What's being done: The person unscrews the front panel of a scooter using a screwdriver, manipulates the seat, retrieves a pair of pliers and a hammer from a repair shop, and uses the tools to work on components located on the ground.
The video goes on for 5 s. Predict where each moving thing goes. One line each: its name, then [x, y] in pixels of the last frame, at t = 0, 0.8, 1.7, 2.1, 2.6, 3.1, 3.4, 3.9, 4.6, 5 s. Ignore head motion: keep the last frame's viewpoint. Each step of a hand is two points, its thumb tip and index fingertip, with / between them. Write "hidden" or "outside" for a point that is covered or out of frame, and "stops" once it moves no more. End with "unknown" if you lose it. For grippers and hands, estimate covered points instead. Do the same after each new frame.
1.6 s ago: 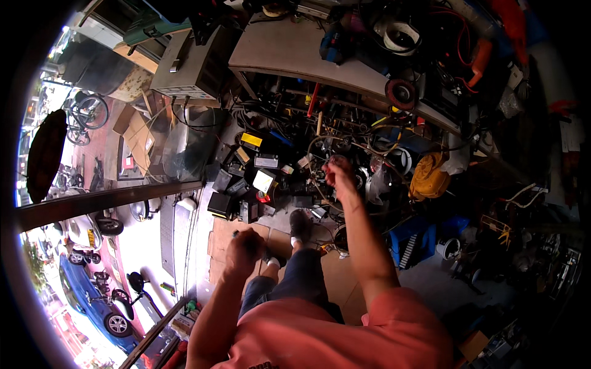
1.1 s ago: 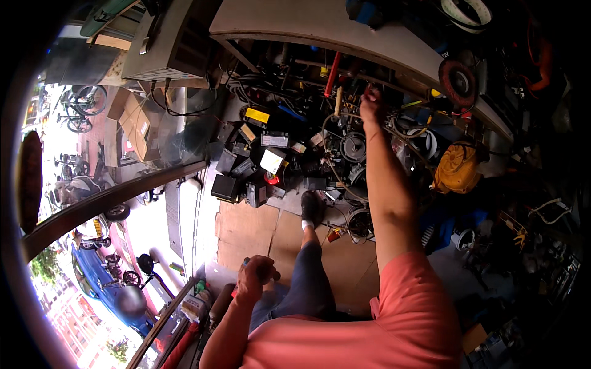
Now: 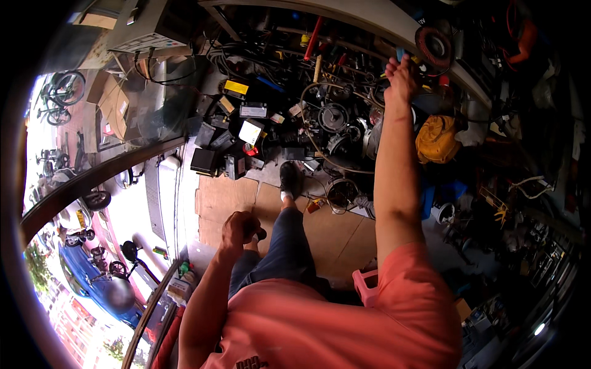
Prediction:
left hand: [248, 215]/[256, 228] [230, 222]/[252, 208] [150, 224]/[155, 217] [224, 248]/[228, 248] [221, 277]/[224, 271] [215, 289]/[218, 290] [198, 303]/[199, 302] [189, 304]/[190, 300] [126, 272]/[128, 266] [106, 264]/[111, 261]
right hand: [405, 55]/[402, 56] [248, 240]/[248, 238] [274, 256]/[277, 246] [352, 272]/[351, 273] [342, 284]/[341, 286] [328, 256]/[330, 255] [239, 259]/[244, 257] [181, 236]/[188, 235] [104, 203]/[109, 199] [113, 155]/[122, 148]

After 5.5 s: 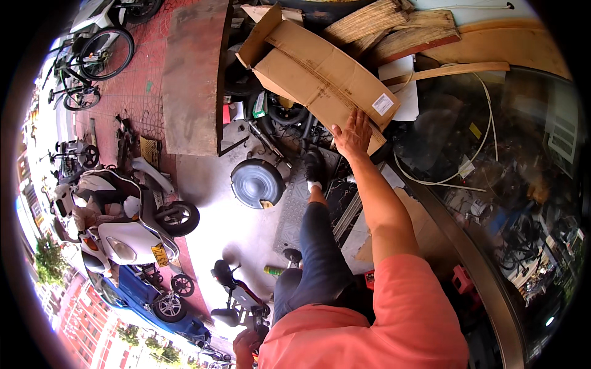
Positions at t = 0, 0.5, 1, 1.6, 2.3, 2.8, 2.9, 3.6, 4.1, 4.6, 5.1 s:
long brown cardboard box: [319, 81] [318, 87] [309, 92] [314, 87] [315, 96] stops
left hand: [248, 339]/[249, 331] [243, 329]/[244, 320] [253, 322]/[255, 315] [262, 330]/[264, 323] [244, 310]/[247, 300] [243, 297]/[244, 286] [245, 298]/[245, 286] [249, 304]/[249, 294] [249, 307]/[249, 297] [261, 301]/[262, 292] [267, 300]/[268, 290]
right hand: [335, 125]/[356, 107] [344, 84]/[359, 83] [303, 142]/[325, 119] [317, 130]/[326, 123] [340, 183]/[346, 184] [353, 201]/[357, 206] [351, 209]/[355, 211] [349, 223]/[356, 224] [353, 205]/[356, 205] [377, 205]/[380, 207] [376, 199]/[379, 201]

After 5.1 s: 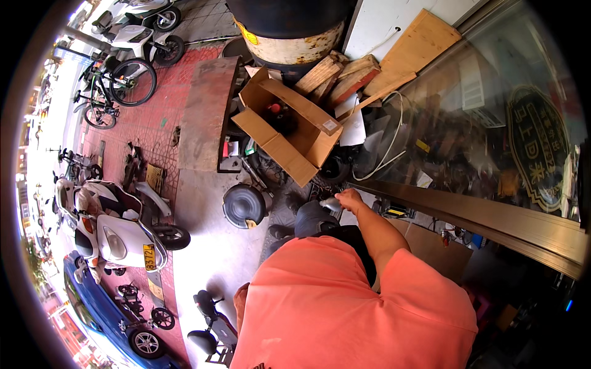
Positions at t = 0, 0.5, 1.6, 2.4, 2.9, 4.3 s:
left hand: [243, 289]/[245, 283] [247, 290]/[249, 284] [256, 292]/[258, 288] [262, 296]/[263, 292] [255, 296]/[255, 289] [268, 321]/[269, 320]
right hand: [335, 195]/[338, 199] [335, 195]/[339, 200] [327, 188]/[331, 193] [325, 188]/[329, 193] [320, 189]/[326, 193] [230, 225]/[239, 222]

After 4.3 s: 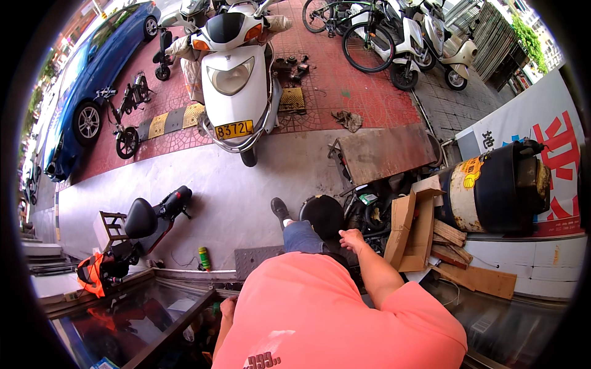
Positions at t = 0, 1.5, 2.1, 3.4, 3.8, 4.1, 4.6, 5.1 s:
left hand: [235, 300]/[235, 300] [268, 89]/[270, 92] [313, 172]/[313, 170] [345, 247]/[343, 245] [347, 284]/[349, 283] [373, 320]/[370, 320] [362, 334]/[360, 328] [461, 360]/[470, 359]
right hand: [340, 231]/[341, 237] [367, 140]/[369, 145] [335, 53]/[336, 57] [226, 322]/[222, 319] [276, 368]/[273, 368] outside/[258, 366] outside outside

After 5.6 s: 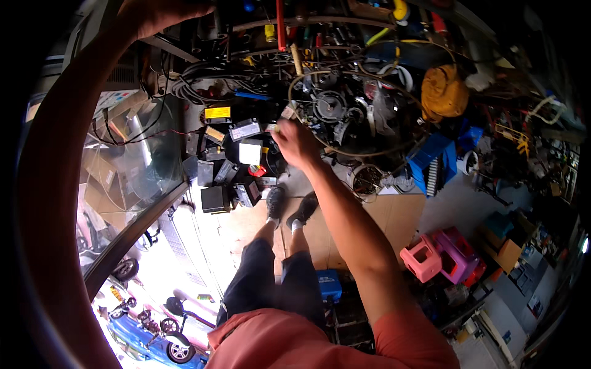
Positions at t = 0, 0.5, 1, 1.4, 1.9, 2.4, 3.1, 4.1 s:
wooden-handled ball-peen hammer: [295, 55] [279, 52] [282, 57] [285, 60] [297, 71] [308, 247] [245, 353] [321, 192]
left hand: [213, 11]/outside [214, 7]/outside [212, 11]/outside [200, 18]/outside [212, 13]/outside [208, 6]/outside [243, 338]/[240, 336] [208, 311]/[209, 308]
right hand: [272, 133]/[281, 133] [277, 46]/[289, 39] [276, 47]/[288, 38] [272, 40]/[279, 33] [282, 66]/[284, 72] [293, 257]/[301, 254] [243, 335]/[246, 340] [317, 143]/[316, 151]

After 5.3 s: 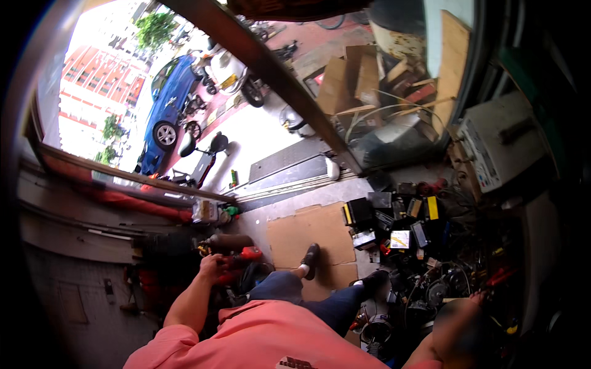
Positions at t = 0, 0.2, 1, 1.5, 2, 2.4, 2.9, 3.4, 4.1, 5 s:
wooden-handled ball-peen hammer: [414, 318] [416, 318] [224, 136] [200, 93] [194, 79] [204, 61] [234, 31] [250, 8] outside [288, 21]
red-handled pliers: [456, 289] [447, 291] [201, 119] [190, 87] [184, 75] [197, 56] [225, 26] [245, 4] outside [266, 16]
thin metal rod tool: hidden hidden hidden [199, 104] [190, 74] [204, 54] hidden hidden outside hidden
left hand: [219, 256]/[221, 255] [221, 242]/[222, 241] [218, 124]/[222, 120] [200, 101]/[204, 99] [183, 76]/[191, 71] [197, 55]/[205, 52] [229, 28]/[235, 28] [249, 6]/[255, 6] outside [275, 21]/[277, 23]
right hand: [487, 297]/[482, 299] [445, 305]/[438, 307] [218, 133]/[223, 129] [196, 90]/[201, 88] [192, 78]/[195, 78] [202, 59]/[207, 59] [232, 31]/[234, 33] [248, 6]/[251, 8] outside [283, 25]/[286, 25]

